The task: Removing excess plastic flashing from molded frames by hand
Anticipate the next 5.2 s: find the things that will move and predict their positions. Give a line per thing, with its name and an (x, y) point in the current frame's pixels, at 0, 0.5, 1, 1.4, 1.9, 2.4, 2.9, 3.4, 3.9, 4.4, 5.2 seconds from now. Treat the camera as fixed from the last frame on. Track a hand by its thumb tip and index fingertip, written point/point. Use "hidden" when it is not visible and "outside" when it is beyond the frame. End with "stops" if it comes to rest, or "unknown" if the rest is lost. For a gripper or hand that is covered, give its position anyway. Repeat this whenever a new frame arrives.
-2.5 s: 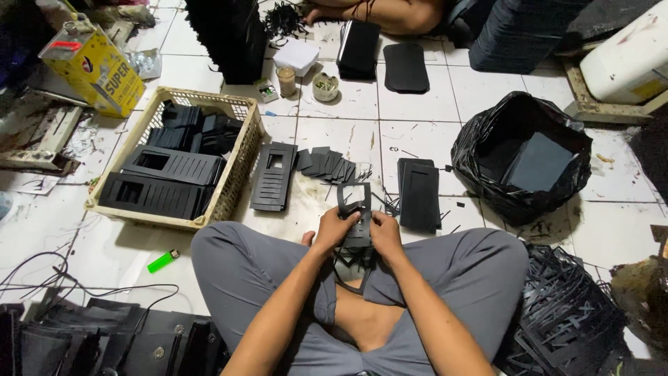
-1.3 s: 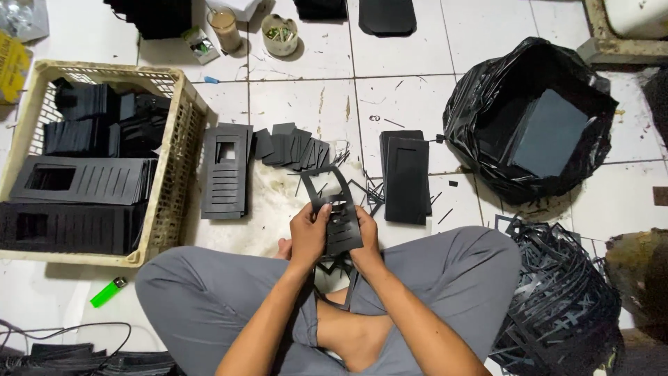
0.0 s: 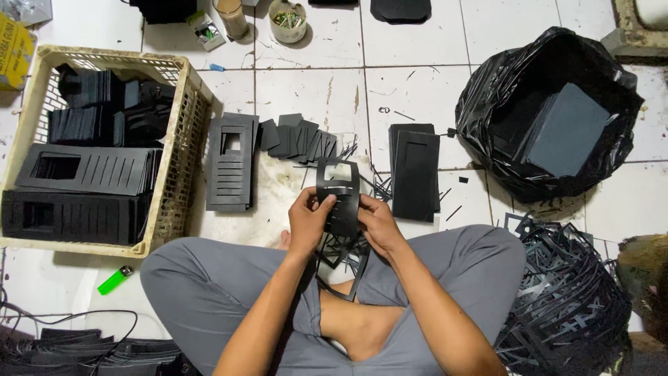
right hand: (347, 210)/(346, 198) (350, 207)/(349, 198) (368, 198)/(366, 184) (350, 206)/(349, 205) (376, 198)/(375, 192) (350, 210)/(348, 202) (354, 206)/(353, 204) (382, 199)/(380, 196) (361, 205)/(357, 205) (358, 216)/(349, 209) (373, 228)/(357, 225)

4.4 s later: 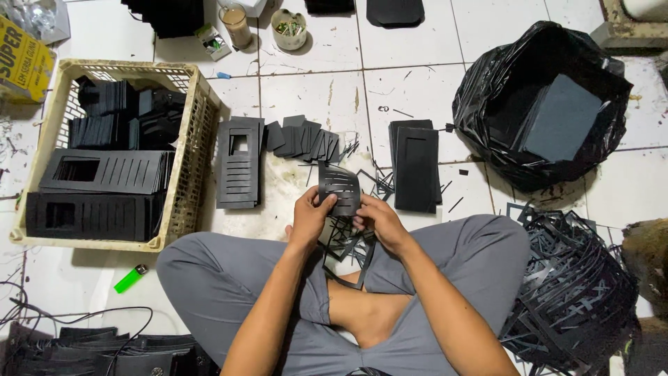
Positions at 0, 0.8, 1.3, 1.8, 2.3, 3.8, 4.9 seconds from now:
black slotted plastic frame: (339, 190) (340, 197) (351, 210) (262, 150) (244, 149) (240, 151) (237, 149)
left hand: (334, 197)/(331, 186) (336, 201)/(333, 189) (338, 205)/(341, 200) (236, 169)/(236, 156) (263, 176)/(237, 160) (239, 164)/(227, 155) (255, 174)/(227, 155)
right hand: (358, 211)/(349, 204) (373, 223)/(358, 220) (379, 199)/(372, 212) (359, 211)/(354, 209) (356, 206)/(350, 202) (364, 201)/(359, 198) (374, 221)/(368, 215)

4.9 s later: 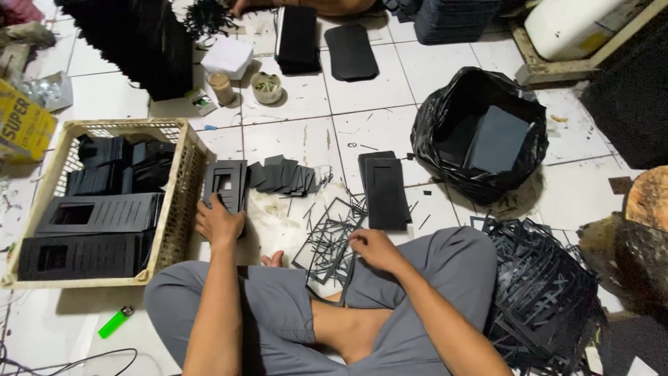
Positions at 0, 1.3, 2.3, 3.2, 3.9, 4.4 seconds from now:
black slotted plastic frame: (385, 193) (387, 194) (386, 196) (332, 239) (337, 247) (335, 244)
left hand: (241, 213)/(215, 196) (319, 234)/(324, 215) (325, 229)/(325, 221) (321, 209)/(323, 205) (337, 223)/(336, 223) (319, 206)/(329, 214)
right hand: (353, 245)/(348, 241) (385, 203)/(397, 195) (402, 198)/(407, 196) (349, 218)/(346, 216) (346, 217)/(344, 220) (333, 217)/(330, 214)

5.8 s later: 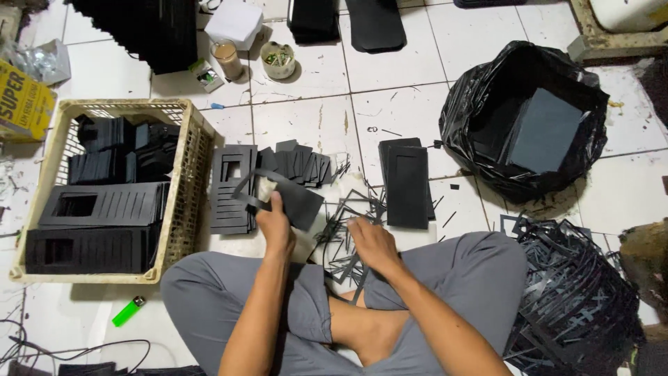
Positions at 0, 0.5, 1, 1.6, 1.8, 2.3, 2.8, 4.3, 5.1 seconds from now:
black slotted plastic frame: (282, 198) (327, 204) (342, 213) (338, 209) stops
left hand: (275, 189)/(282, 199) (317, 196)/(326, 203) (340, 214)/(338, 209) (337, 210)/(336, 206) (339, 209)/(335, 206) (341, 214)/(338, 214) (342, 211)/(339, 215) (336, 208)/(330, 204) (340, 214)/(338, 220)
right hand: (348, 222)/(352, 232) (351, 207)/(346, 203) (348, 215)/(348, 214) (347, 212)/(346, 212) (348, 215)/(348, 213) (347, 212)/(348, 215) (343, 215)/(344, 215) (346, 214)/(346, 213) (349, 219)/(349, 217)

